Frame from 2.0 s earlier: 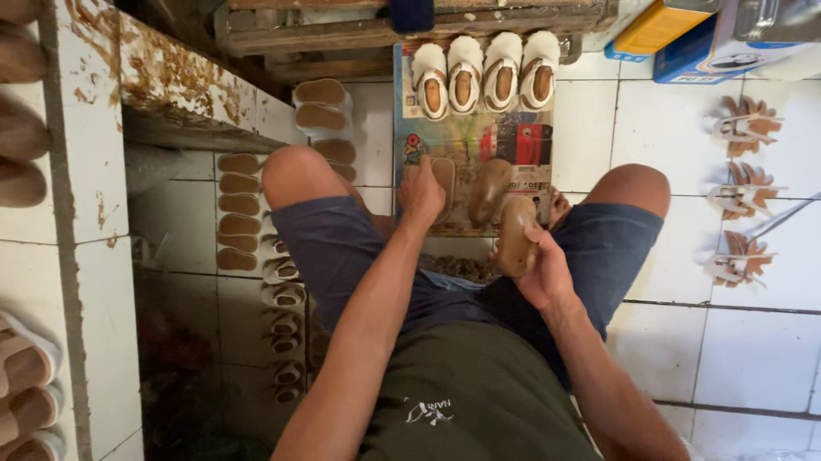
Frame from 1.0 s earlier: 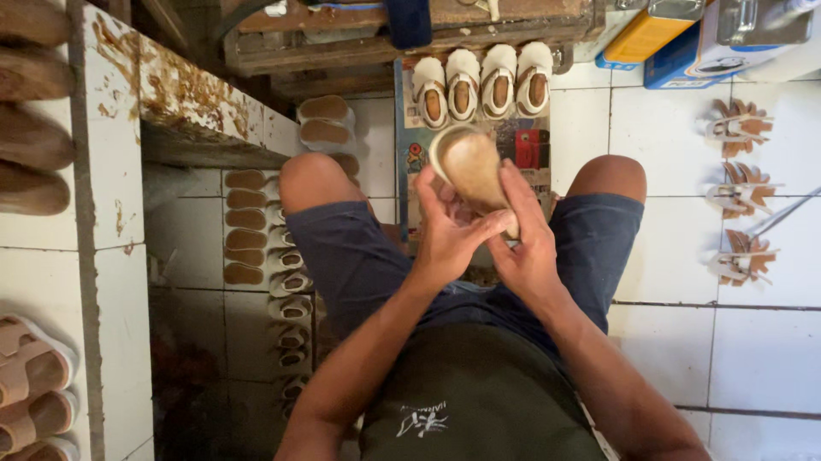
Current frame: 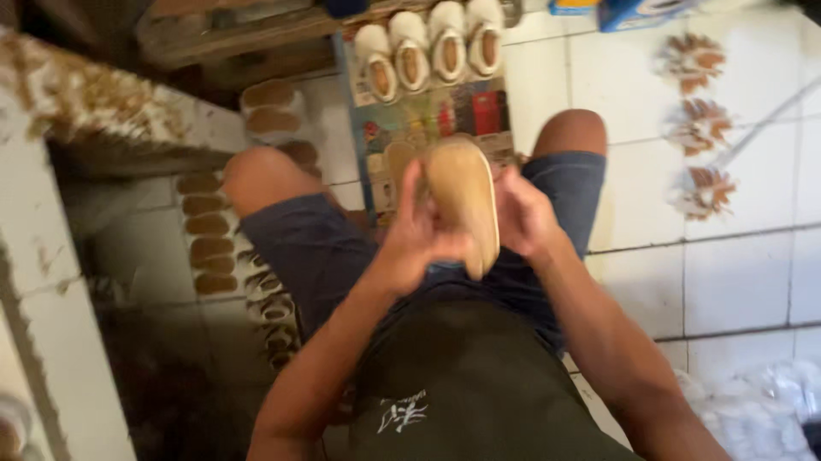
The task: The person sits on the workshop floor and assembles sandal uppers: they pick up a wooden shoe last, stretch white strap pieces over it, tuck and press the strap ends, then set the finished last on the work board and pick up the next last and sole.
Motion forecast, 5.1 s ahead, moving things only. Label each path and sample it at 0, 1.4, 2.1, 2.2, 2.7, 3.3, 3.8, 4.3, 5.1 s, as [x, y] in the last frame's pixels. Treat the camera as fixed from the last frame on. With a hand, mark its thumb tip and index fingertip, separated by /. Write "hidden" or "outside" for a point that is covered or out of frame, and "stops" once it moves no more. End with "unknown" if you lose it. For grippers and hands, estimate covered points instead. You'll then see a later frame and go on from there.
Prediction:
wooden shoe last: [460, 202] [490, 189] [502, 171] [531, 186] [575, 226] [566, 235] [564, 234] [556, 237] [538, 185]
cream sandal insole: [489, 199] [485, 131] [531, 165] [561, 184] [594, 223] [583, 239] [584, 238] [578, 244] [502, 223]
white multi-strap sandal upper: [703, 195] [703, 195] [703, 195] [703, 195] [703, 195] [664, 196] [630, 190] [645, 187] outside
white multi-strap sandal upper: [703, 195] [703, 195] [703, 195] [703, 195] [703, 195] [664, 196] [630, 190] [645, 187] outside
left hand: [464, 242]/[423, 157] [514, 256]/[452, 137] [497, 205]/[480, 123] [526, 216]/[514, 130] [589, 229]/[552, 159] [583, 222]/[542, 162] [589, 219]/[552, 156] [577, 228]/[540, 167] [562, 211]/[526, 139]
right hand: [512, 177]/[469, 169] [493, 234]/[534, 198] [568, 214]/[604, 172] [632, 177]/[654, 162] [692, 184]/[780, 208] [701, 190]/[694, 188] [646, 204]/[631, 205] [648, 218]/[662, 209] [816, 229]/[799, 219]

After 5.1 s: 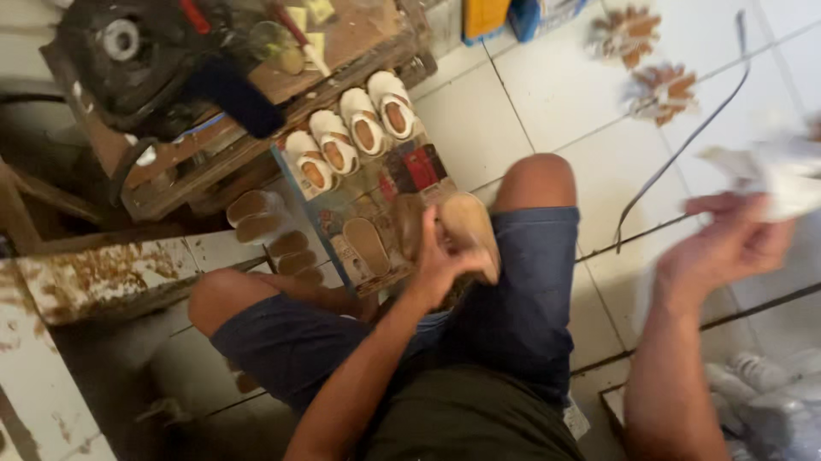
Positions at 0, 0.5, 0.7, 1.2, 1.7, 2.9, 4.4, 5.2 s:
wooden shoe last: [468, 233] [432, 252] [406, 286] [448, 273] [443, 244] [337, 241] [278, 244] hidden
cream sandal insole: [452, 276] [401, 279] [381, 280] [453, 249] [434, 242] [304, 188] [294, 226] hidden
white multi-strap sandal upper: [774, 177] [428, 151] [403, 183] [401, 205] [472, 114] hidden [451, 204] [326, 264]
white multi-strap sandal upper: [774, 177] [420, 158] [395, 190] [383, 226] [360, 228] stops
left hand: [493, 255]/[448, 191] [466, 271]/[425, 210] [432, 302]/[395, 247] [456, 308]/[451, 234] [454, 282]/[448, 202] [361, 309]/[269, 207] [294, 273]/[242, 209] [369, 262]/[364, 232]
right hand: [756, 198]/[737, 190] [422, 203]/[432, 199] [405, 217]/[409, 202] [394, 201]/[413, 213] [462, 141]/[445, 132] [388, 271]/[395, 234] [469, 209]/[474, 212] [362, 310]/[359, 299]

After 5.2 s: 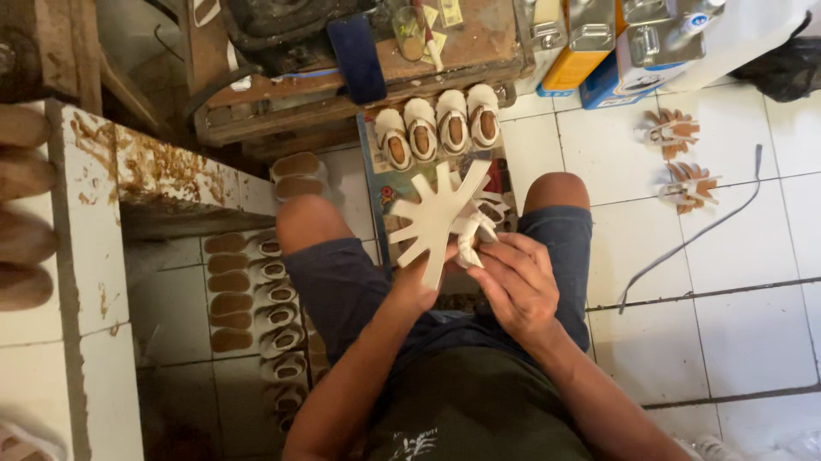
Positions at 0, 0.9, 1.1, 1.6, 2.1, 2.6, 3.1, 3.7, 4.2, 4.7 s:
wooden shoe last: hidden hidden [471, 304] [469, 345] [474, 389] [470, 395] [471, 401] stops
white multi-strap sandal upper: [444, 220] [457, 231] [466, 266] [469, 315] [475, 366] [468, 369] [468, 361] [465, 362] [467, 369] [466, 369]
left hand: [454, 239]/[451, 213] [471, 280]/[467, 224] [471, 319]/[457, 234] [474, 371]/[463, 285] [477, 429]/[465, 326] [468, 431]/[460, 335] [463, 380]/[459, 344] [459, 385]/[457, 348] stops
right hand: [472, 267]/[480, 254] [476, 285]/[519, 241] [488, 276]/[514, 244] [484, 322]/[480, 310] [485, 380]/[492, 365] [471, 380]/[468, 356] [475, 379]/[465, 350] [473, 383]/[460, 353] stops

